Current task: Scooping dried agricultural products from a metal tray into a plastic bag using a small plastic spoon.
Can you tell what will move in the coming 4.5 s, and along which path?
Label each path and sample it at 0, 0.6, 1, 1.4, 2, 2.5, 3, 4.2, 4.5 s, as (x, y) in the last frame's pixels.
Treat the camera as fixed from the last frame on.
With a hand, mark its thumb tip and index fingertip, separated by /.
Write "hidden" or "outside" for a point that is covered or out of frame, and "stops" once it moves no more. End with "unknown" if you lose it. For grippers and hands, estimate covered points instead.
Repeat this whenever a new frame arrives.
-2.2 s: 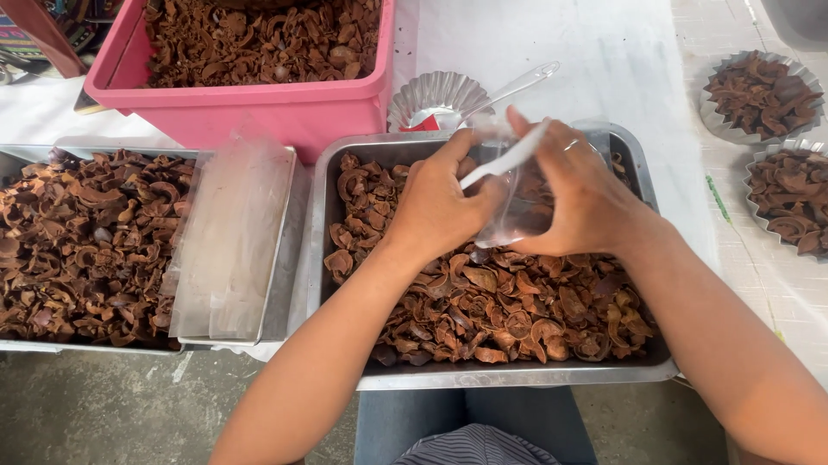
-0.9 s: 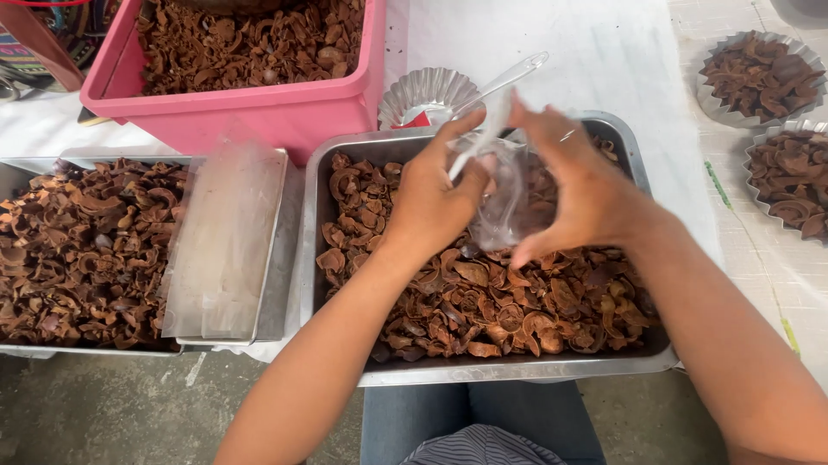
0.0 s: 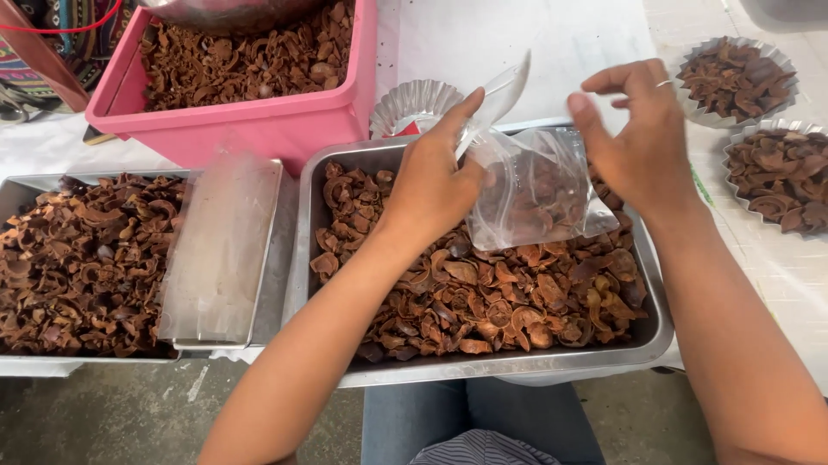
white plastic spoon: (489, 114) (491, 107) (476, 82) (499, 111) (511, 127) (474, 86) (602, 202) (544, 132) (481, 170)
clear plastic bag: (533, 190) (514, 166) (507, 177) (525, 166) (525, 177) (649, 115) (723, 100) (672, 115) (678, 118)
left hand: (482, 167)/(477, 89) (492, 169)/(448, 49) (491, 172)/(422, 44) (482, 176)/(454, 51) (493, 142)/(516, 98) (437, 105)/(457, 97) (551, 216)/(563, 233) (507, 144)/(523, 123) (473, 189)/(455, 183)
right hand: (575, 100)/(593, 93) (482, 209)/(528, 83) (502, 244)/(468, 156) (500, 246)/(541, 153) (496, 230)/(565, 58) (601, 141)/(632, 7) (679, 135)/(704, 44) (649, 160)/(675, 23) (642, 171)/(671, 33)

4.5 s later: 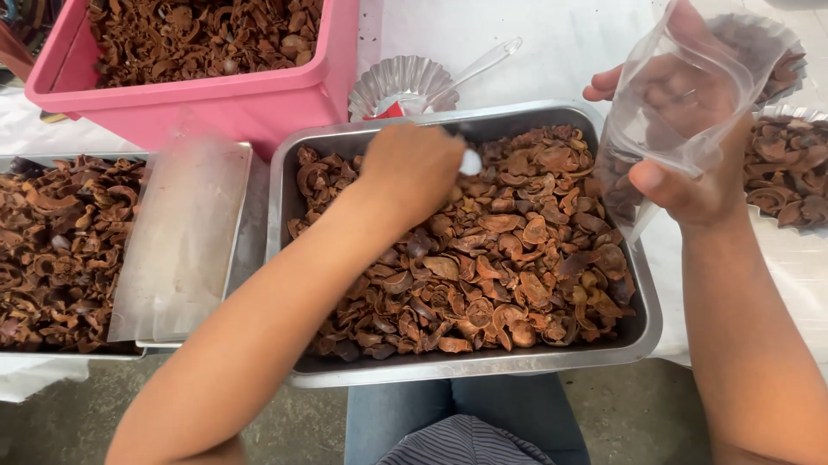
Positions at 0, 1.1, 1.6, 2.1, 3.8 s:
white plastic spoon: (467, 161) (498, 187) (408, 168) (458, 183) hidden
clear plastic bag: (679, 114) (694, 118) (622, 113) (606, 116) (621, 116)
left hand: (459, 182)/(440, 174) (466, 200)/(461, 215) (403, 204)/(376, 200) (422, 216)/(445, 216) unknown
right hand: (637, 171)/(677, 16) (653, 182)/(708, 7) (587, 159)/(614, 15) (569, 166)/(611, 16) (581, 165)/(629, 17)

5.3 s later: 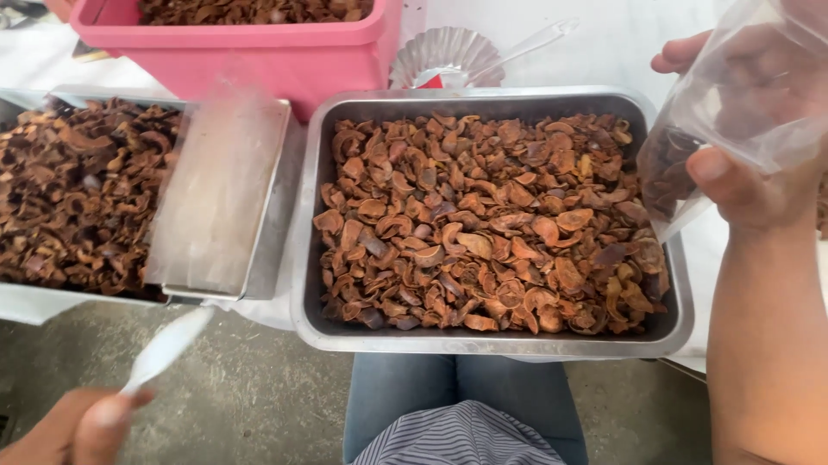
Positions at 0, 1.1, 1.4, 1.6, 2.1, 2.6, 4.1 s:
white plastic spoon: hidden (484, 182) (628, 249) (570, 202) (482, 195) (545, 230) (457, 171)
clear plastic bag: (727, 114) (706, 89) (743, 92) (743, 94) (697, 105) (703, 118) (689, 123)
right hand: (702, 160)/(775, 1) (664, 124)/(700, 14) (704, 129)/(752, 10) (700, 132)/(756, 16) (667, 140)/(713, 19) (652, 160)/(673, 91) (655, 157)/(698, 33)

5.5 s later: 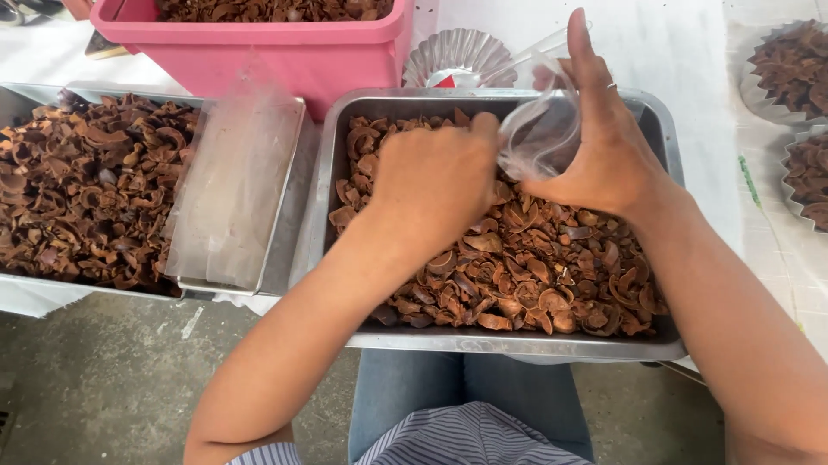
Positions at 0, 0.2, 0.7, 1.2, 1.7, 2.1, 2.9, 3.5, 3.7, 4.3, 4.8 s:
white plastic spoon: (505, 139) (452, 97) (583, 141) (403, 136) (456, 129) (471, 133) (454, 84) (441, 80) (439, 119) (475, 136) (437, 92)
clear plastic bag: (541, 129) (557, 117) (559, 117) (551, 126) (549, 126) (547, 122) (538, 114) (544, 122) (550, 122) (551, 121) (542, 118)
left hand: (477, 166)/(471, 150) (432, 122)/(418, 117) (530, 166)/(530, 166) (357, 170)/(364, 153) (419, 129)/(430, 132) (450, 121)/(440, 139) (410, 60)/(405, 86) (405, 70)/(391, 64) (429, 97)/(402, 92) (457, 112)/(450, 139) (392, 73)/(384, 87)
right hand: (513, 168)/(592, 26) (522, 150)/(622, 21) (524, 147)/(602, 36) (525, 155)/(565, 55) (522, 159)/(569, 56) (524, 158)/(561, 48) (521, 157)/(557, 45) (527, 164)/(553, 62) (530, 166)/(556, 62) (531, 163)/(555, 61) (527, 165)/(551, 56)

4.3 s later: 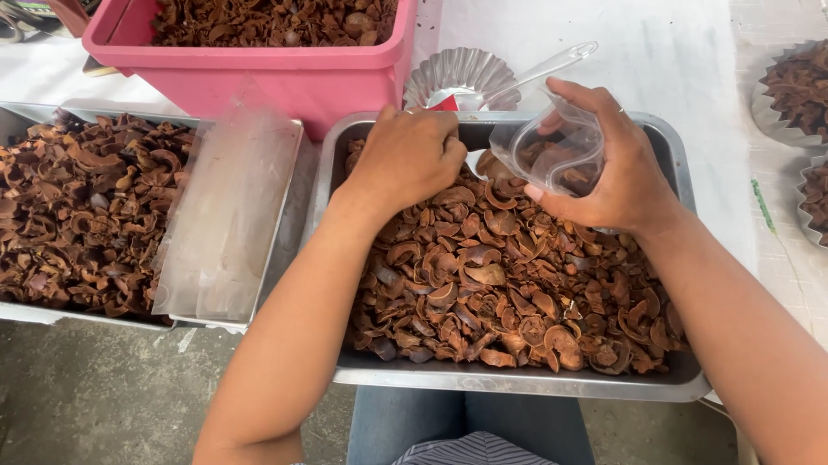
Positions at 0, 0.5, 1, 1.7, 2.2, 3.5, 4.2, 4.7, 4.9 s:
white plastic spoon: (474, 160) (433, 119) (499, 110) (425, 134) (437, 150) (529, 130) (459, 147) (461, 162) (465, 160)
left hand: (455, 136)/(448, 163) (387, 100)/(380, 114) (462, 109)/(456, 89) (423, 151)/(404, 109) (437, 139)/(421, 143) (492, 131)/(498, 103) (445, 135)/(441, 121) (455, 152)/(441, 163) (461, 157)/(456, 172)

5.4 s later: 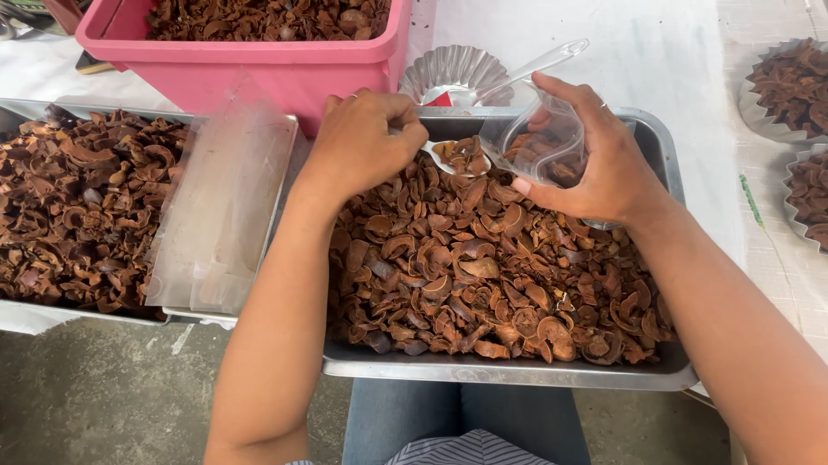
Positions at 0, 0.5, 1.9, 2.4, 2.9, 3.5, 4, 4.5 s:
white plastic spoon: (440, 152) (466, 121) (468, 161) (429, 132) (517, 142) (422, 127) (458, 156) (459, 154)
left hand: (413, 127)/(408, 152) (441, 117)/(437, 121) (460, 155)/(460, 163) (408, 117)/(401, 132) (488, 147)/(490, 128) (400, 123)/(386, 114) (446, 151)/(430, 153) (445, 150)/(445, 159)

